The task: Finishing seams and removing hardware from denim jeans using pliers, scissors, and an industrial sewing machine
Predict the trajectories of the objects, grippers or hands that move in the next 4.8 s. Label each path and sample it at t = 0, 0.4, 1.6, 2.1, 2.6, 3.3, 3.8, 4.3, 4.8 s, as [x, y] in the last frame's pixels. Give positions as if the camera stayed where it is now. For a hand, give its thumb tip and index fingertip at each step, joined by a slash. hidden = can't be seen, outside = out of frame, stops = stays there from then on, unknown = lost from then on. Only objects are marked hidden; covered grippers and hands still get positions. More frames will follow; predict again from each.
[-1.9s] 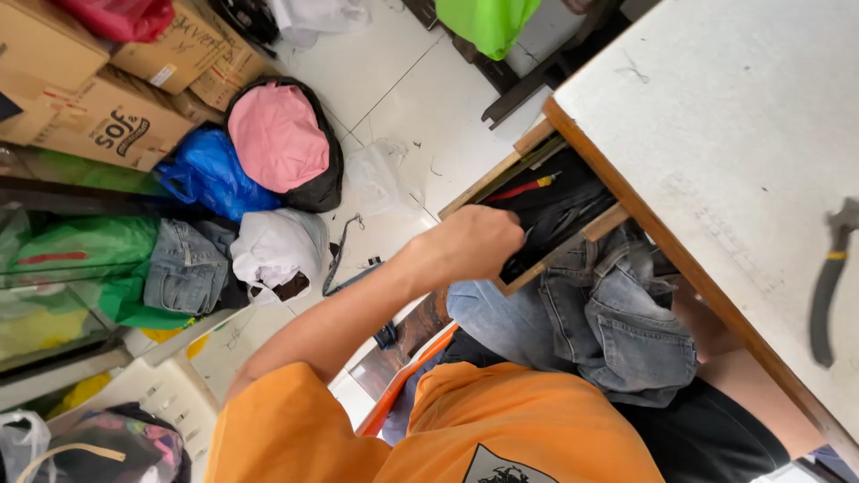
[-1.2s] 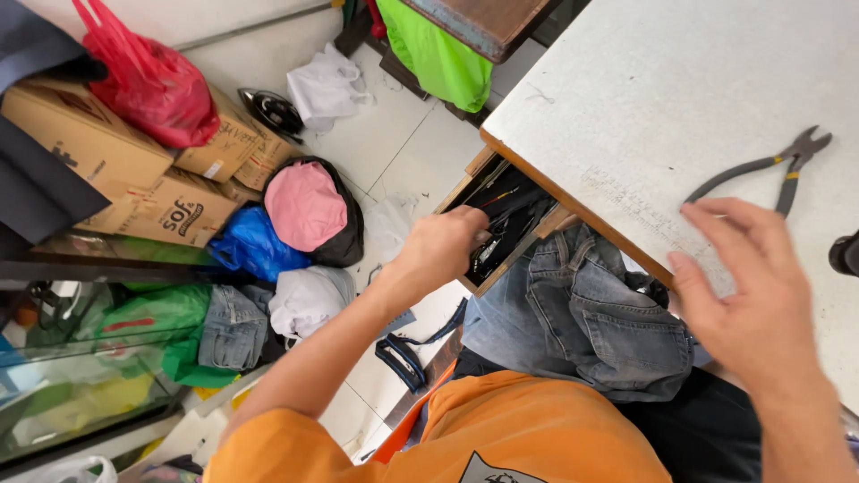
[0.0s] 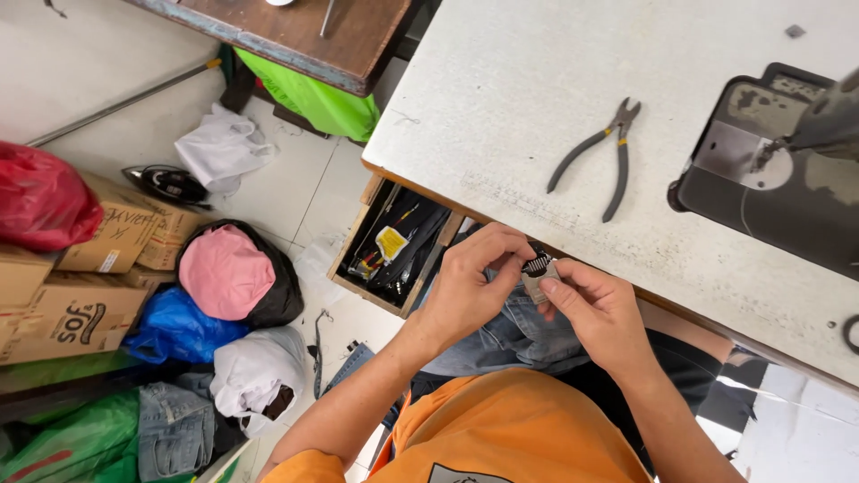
gray-handled cutting pliers: [612, 140] [612, 140] [612, 140] [612, 140] [722, 237] outside [854, 212] [846, 216] outside
small needle packet: [540, 275] [624, 274] [394, 248] [410, 266] hidden hidden hidden hidden hidden
left hand: [527, 253]/[535, 249] [621, 272]/[619, 275] [387, 252]/[389, 248] [380, 271]/[363, 246] [669, 206]/[682, 176] [817, 182]/[829, 197] [812, 179]/[831, 189] [813, 180]/[831, 190] [780, 158]/[765, 162]
right hand: [545, 281]/[535, 285] [621, 285]/[613, 294] [583, 250]/[584, 227] [580, 159]/[651, 114] [775, 257]/[719, 221] outside/[848, 248] outside [849, 222]/[858, 223] outside

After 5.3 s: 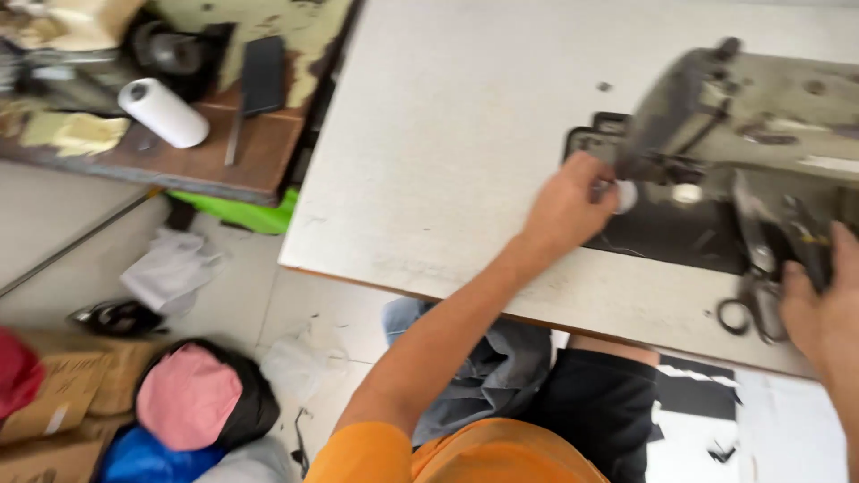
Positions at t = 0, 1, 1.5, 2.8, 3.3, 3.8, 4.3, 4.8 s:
gray-handled cutting pliers: [808, 241] [792, 256] stops
sewing machine needle: [703, 248] [703, 248] [703, 248] [703, 248] [703, 248] [703, 248] [703, 248] [664, 279]
left hand: [612, 189]/[610, 176] [616, 189]/[606, 185] [609, 187]/[611, 183] [699, 308]/[697, 293] [683, 308]/[686, 299] [703, 259]/[698, 256] [655, 271]/[663, 267] [624, 279]/[628, 266]
right hand: [794, 268]/[840, 227] [635, 189]/[628, 202] [629, 183]/[629, 188] [810, 334]/[796, 328] outside [832, 319]/[833, 304] [712, 311]/[723, 293] [650, 310]/[667, 283]

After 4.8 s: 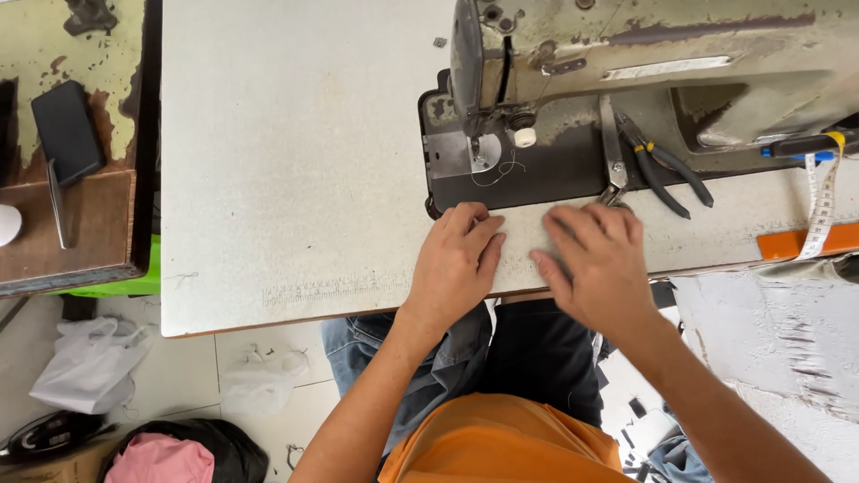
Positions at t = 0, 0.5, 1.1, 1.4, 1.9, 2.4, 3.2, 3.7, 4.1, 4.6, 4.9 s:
sewing machine needle: [549, 217] [519, 258] [520, 291] [525, 292] [481, 255] [440, 220] [474, 150] [466, 144] stops
left hand: [500, 234]/[501, 219] [501, 259]/[511, 245] [509, 295]/[510, 286] [515, 302]/[512, 292] [472, 260]/[476, 253] [434, 226]/[435, 224] [470, 153]/[470, 147] stops
right hand: [535, 254]/[544, 222] [520, 296]/[518, 257] [528, 294]/[520, 286] [532, 299]/[530, 297] [510, 276]/[501, 266] [468, 168]/[480, 151] [522, 177]/[519, 174] stops

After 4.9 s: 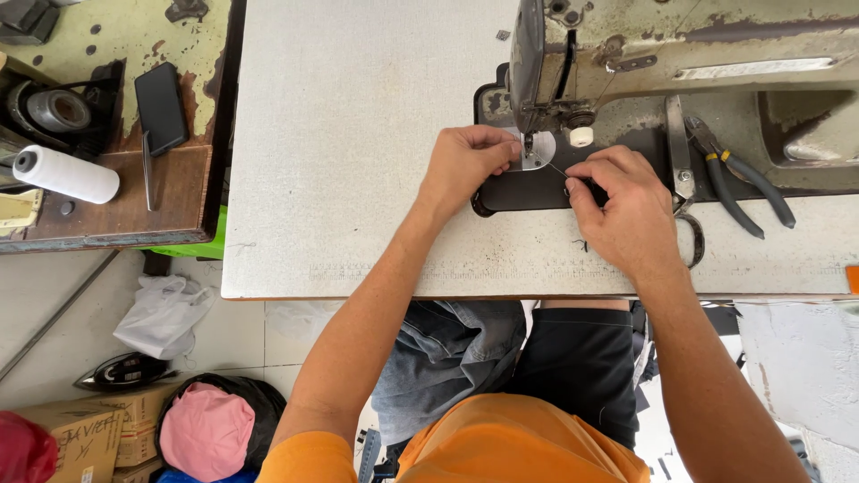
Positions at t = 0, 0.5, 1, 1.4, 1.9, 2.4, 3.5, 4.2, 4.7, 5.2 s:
gray-handled cutting pliers: [723, 165] [723, 165] [723, 165] [723, 165] [721, 164] [658, 203] [585, 159] [584, 160] [586, 159] [589, 152]
thin white thread: [557, 168] [558, 169] [557, 168] [556, 168] [572, 180] stops
left hand: [516, 152]/[517, 143] [527, 145]/[527, 142] [527, 142]/[528, 142] stops
right hand: [575, 177]/[570, 175] [575, 176]/[570, 174] [574, 176]/[571, 173] [570, 175]/[568, 168] [711, 196]/[754, 157] [633, 226]/[609, 204] [593, 194]/[609, 116] [597, 194]/[608, 121] [598, 190]/[608, 125] [592, 183]/[592, 144]

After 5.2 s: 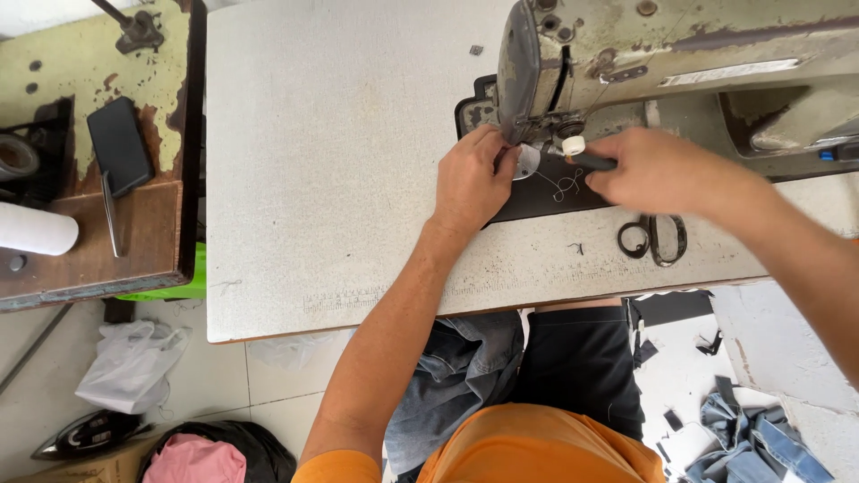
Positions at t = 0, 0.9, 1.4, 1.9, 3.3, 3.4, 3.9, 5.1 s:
left hand: [514, 149]/[508, 152] [518, 149]/[507, 158] [518, 149]/[499, 165] [520, 149]/[501, 167] [527, 152]/[504, 165] [528, 152]/[504, 165] [526, 153]/[504, 165] [514, 152]/[495, 167]
right hand: [589, 189]/[582, 151] [588, 193]/[576, 167] [595, 185]/[583, 159] [595, 187]/[585, 155] [579, 190]/[576, 160] [580, 190]/[573, 166] [582, 191]/[575, 163] [627, 143]/[587, 132]

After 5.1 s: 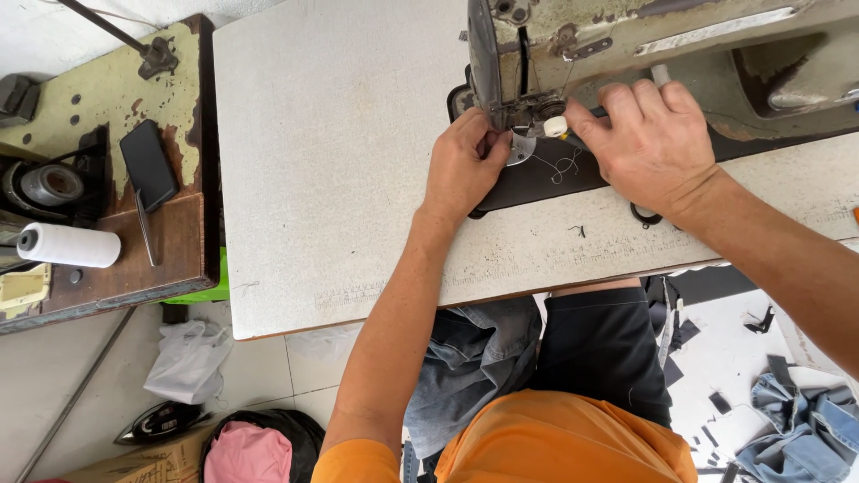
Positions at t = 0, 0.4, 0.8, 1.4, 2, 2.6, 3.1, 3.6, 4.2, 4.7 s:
gray-handled cutting pliers: [570, 131] [588, 158] [596, 156] [599, 157] [600, 158] [596, 161] [594, 162] [575, 164] [570, 154] [571, 154]
right hand: [620, 114]/[576, 107] [595, 181]/[580, 183] [596, 177]/[598, 196] [599, 175]/[596, 194] [597, 174]/[592, 187] [593, 174]/[600, 200] [591, 175]/[586, 190] [574, 173]/[567, 188] [571, 163]/[557, 177] [573, 164]/[559, 178]

